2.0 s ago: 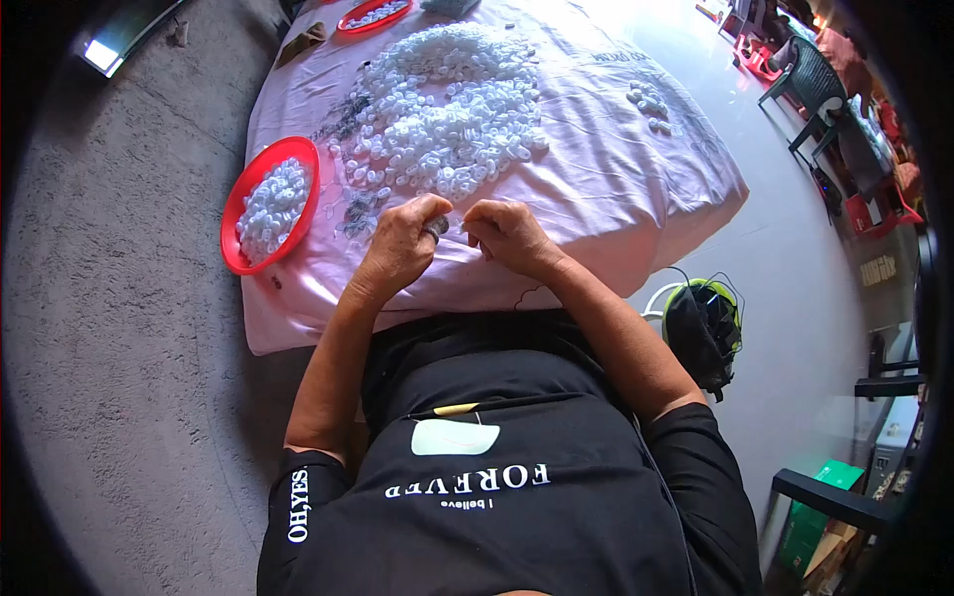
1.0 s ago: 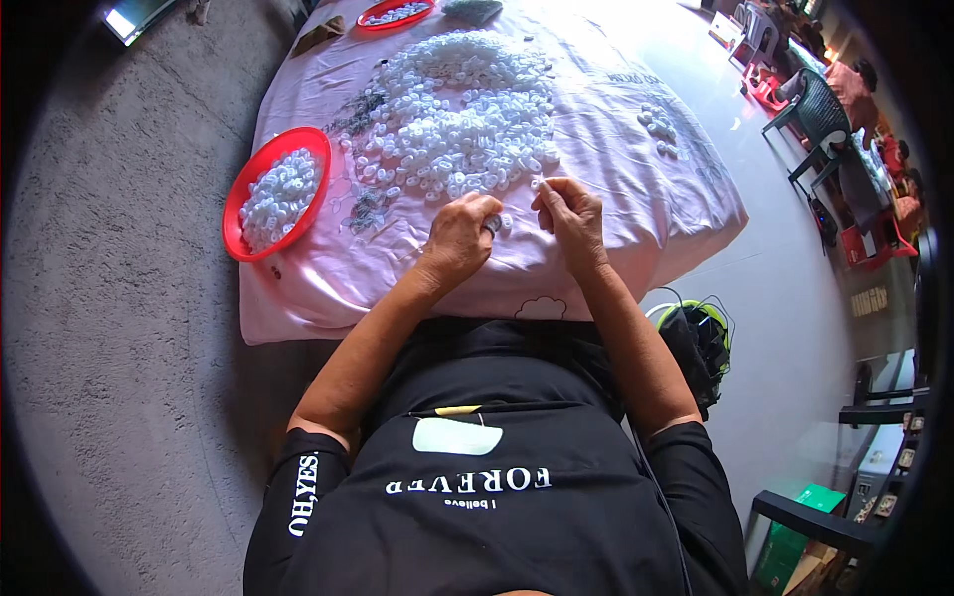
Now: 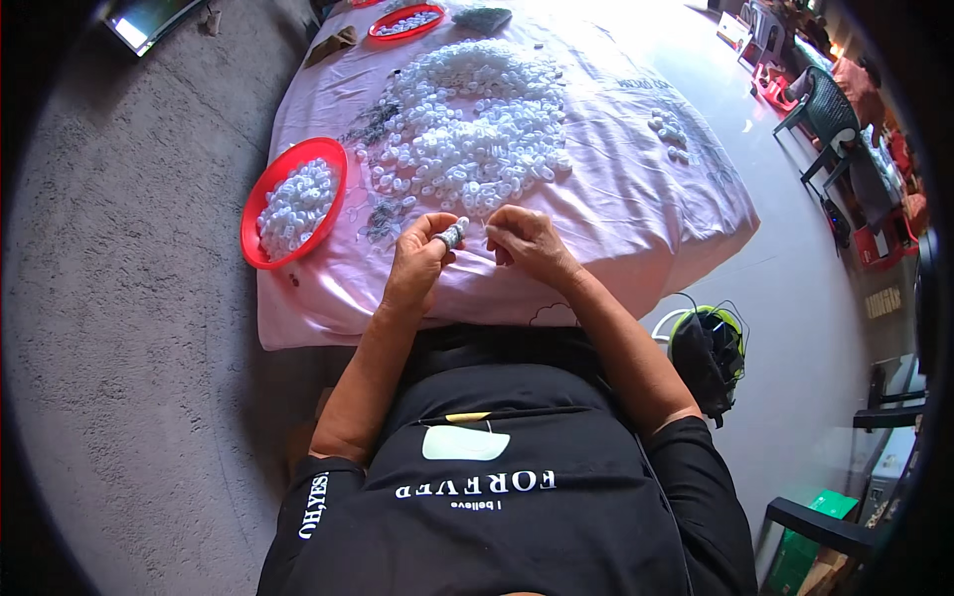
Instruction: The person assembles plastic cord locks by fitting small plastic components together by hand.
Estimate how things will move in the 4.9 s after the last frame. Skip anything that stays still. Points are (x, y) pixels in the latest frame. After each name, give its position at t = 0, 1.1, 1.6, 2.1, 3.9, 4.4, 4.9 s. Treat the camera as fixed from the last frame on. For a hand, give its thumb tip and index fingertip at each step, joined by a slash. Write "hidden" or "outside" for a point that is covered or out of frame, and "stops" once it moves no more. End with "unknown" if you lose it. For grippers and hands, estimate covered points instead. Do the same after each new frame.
white plastic cord lock body: (464, 222) hidden hidden (460, 255) (472, 238) stops
left hand: (449, 239)/(457, 220) (440, 264)/(449, 250) (440, 268)/(469, 249) (446, 269)/(460, 250) (452, 240)/(458, 233) stops
right hand: (491, 227)/(490, 234) (490, 237)/(489, 246) (491, 238)/(491, 245) (493, 236)/(492, 245) (485, 248)/(484, 255) stops

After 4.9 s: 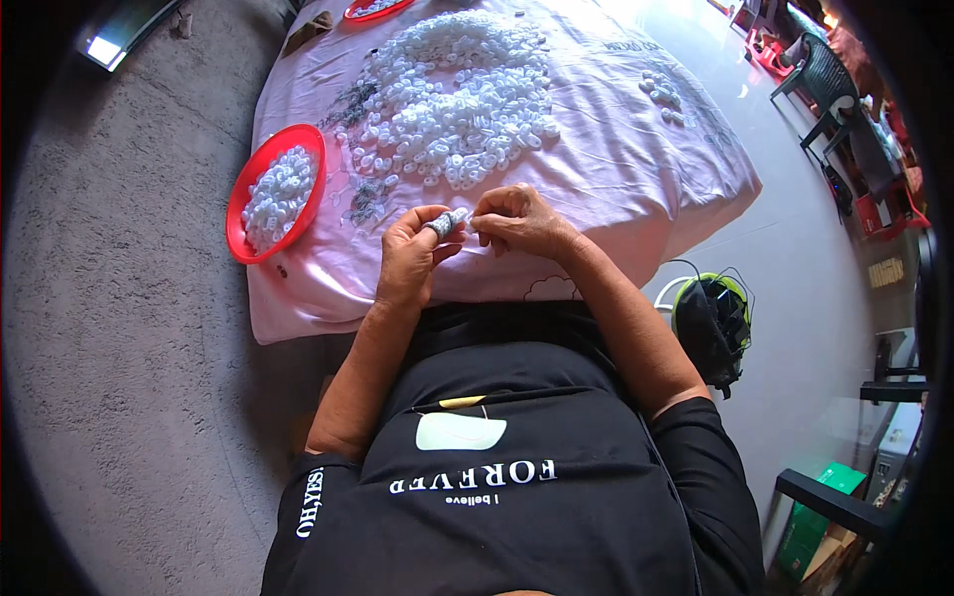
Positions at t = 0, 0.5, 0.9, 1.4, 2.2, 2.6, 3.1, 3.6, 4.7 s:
left hand: (441, 220)/(448, 212) (444, 221)/(450, 214) (445, 225)/(453, 214) (446, 229)/(456, 216) (449, 226)/(456, 215) (449, 222)/(457, 213) (447, 223)/(455, 212) (452, 221)/(458, 208) (461, 224)/(463, 202)

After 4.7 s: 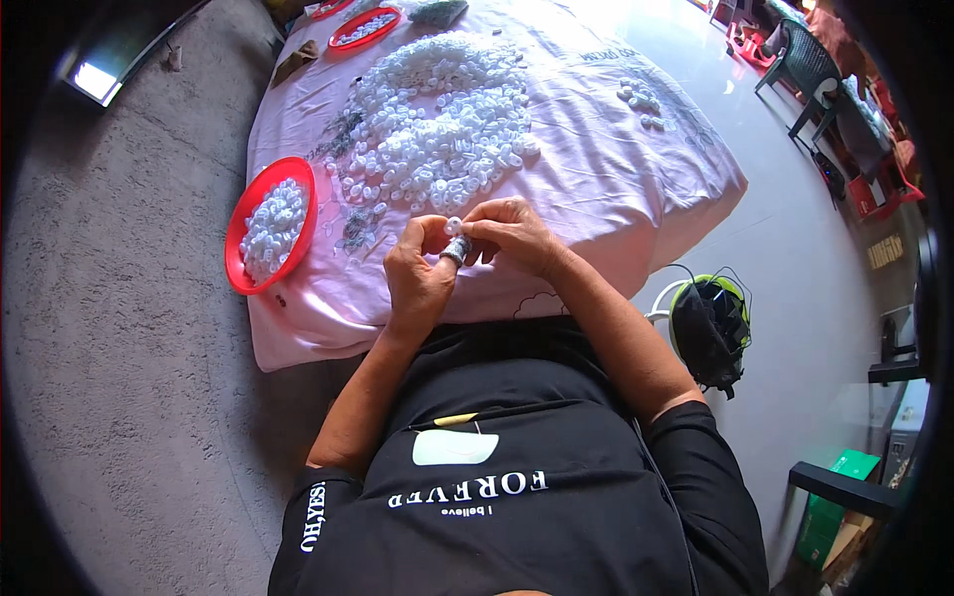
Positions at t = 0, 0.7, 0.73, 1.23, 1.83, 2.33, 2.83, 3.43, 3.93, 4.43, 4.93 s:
white plastic cord lock body: (453, 226) (456, 228) (456, 228) (455, 228) (456, 227) (456, 226) (457, 223) (468, 219) (474, 217) (478, 213) (482, 209)
left hand: (448, 248)/(448, 226) (452, 251)/(448, 226) (452, 250)/(448, 226) (446, 251)/(446, 226) (450, 247)/(449, 222) (452, 244)/(450, 219) (447, 243)/(453, 217) (453, 244)/(461, 216) (457, 238)/(467, 210) (463, 234)/(477, 207) (466, 228)/(477, 205)
right hand: (463, 228)/(460, 236) (465, 231)/(459, 235) (465, 232)/(459, 235) (462, 229)/(455, 227) (466, 226)/(455, 221) (466, 224)/(458, 219) (469, 222)/(458, 216) (475, 218)/(466, 212) (481, 214)/(474, 208) (487, 209)/(480, 206) (490, 204)/(483, 201)

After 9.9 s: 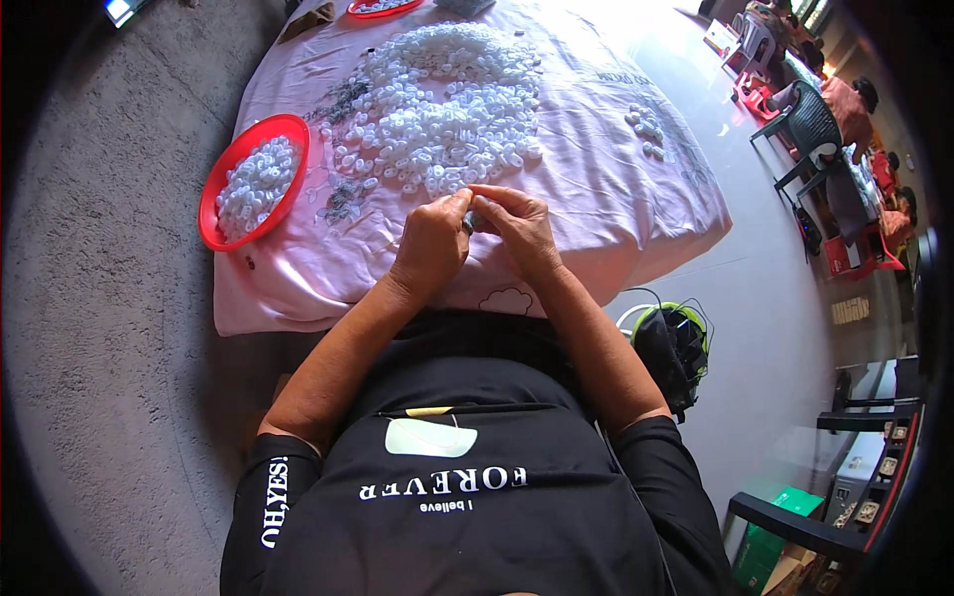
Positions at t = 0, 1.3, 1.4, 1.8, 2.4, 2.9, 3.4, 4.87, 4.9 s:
left hand: (456, 221)/(470, 193) (469, 216)/(480, 191) (466, 217)/(479, 192) (459, 222)/(472, 196) (450, 213)/(460, 214) (450, 211)/(459, 213) (447, 210)/(457, 208) stops
right hand: (478, 199)/(470, 185) (490, 195)/(478, 187) (489, 197)/(477, 187) (480, 201)/(473, 190) (473, 213)/(469, 205) stops

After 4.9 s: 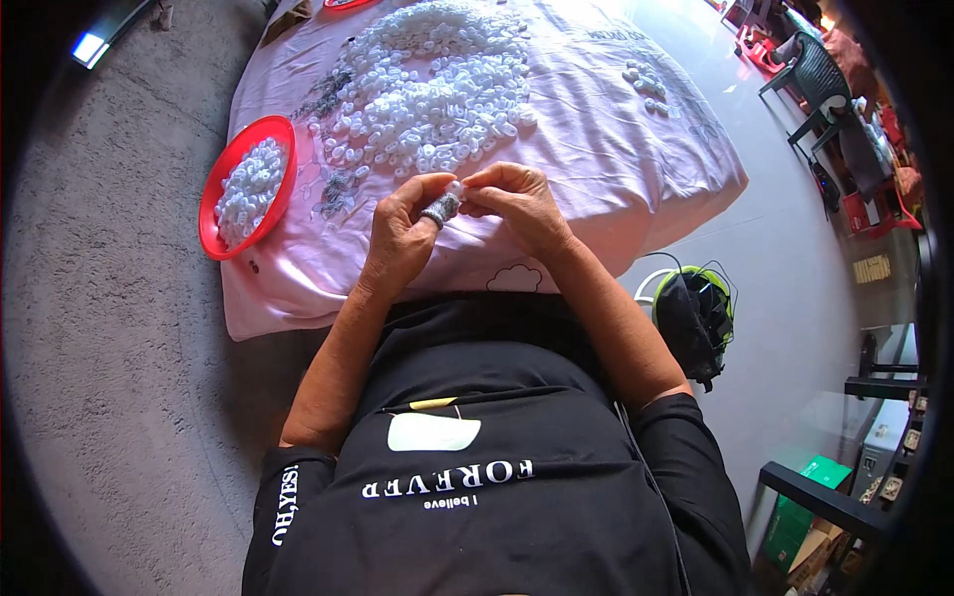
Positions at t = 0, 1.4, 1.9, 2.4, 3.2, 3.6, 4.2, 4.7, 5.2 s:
white plastic cord lock body: (455, 189) (454, 191) (454, 193) (454, 194) (456, 196) (453, 196) (451, 206) (448, 220) (454, 246)
left hand: (445, 204)/(453, 180) (440, 204)/(449, 183) (438, 207)/(448, 185) (435, 207)/(448, 185) (433, 216)/(450, 190) (432, 215)/(449, 187) (443, 227)/(445, 196) (445, 243)/(450, 208) (442, 277)/(444, 231)
right hand: (473, 190)/(466, 186) (473, 194)/(468, 190) (473, 196)/(468, 192) (474, 198)/(469, 193) (473, 201)/(468, 197) (470, 200)/(465, 188) (467, 214)/(461, 198) (466, 229)/(459, 207) (473, 253)/(468, 227)

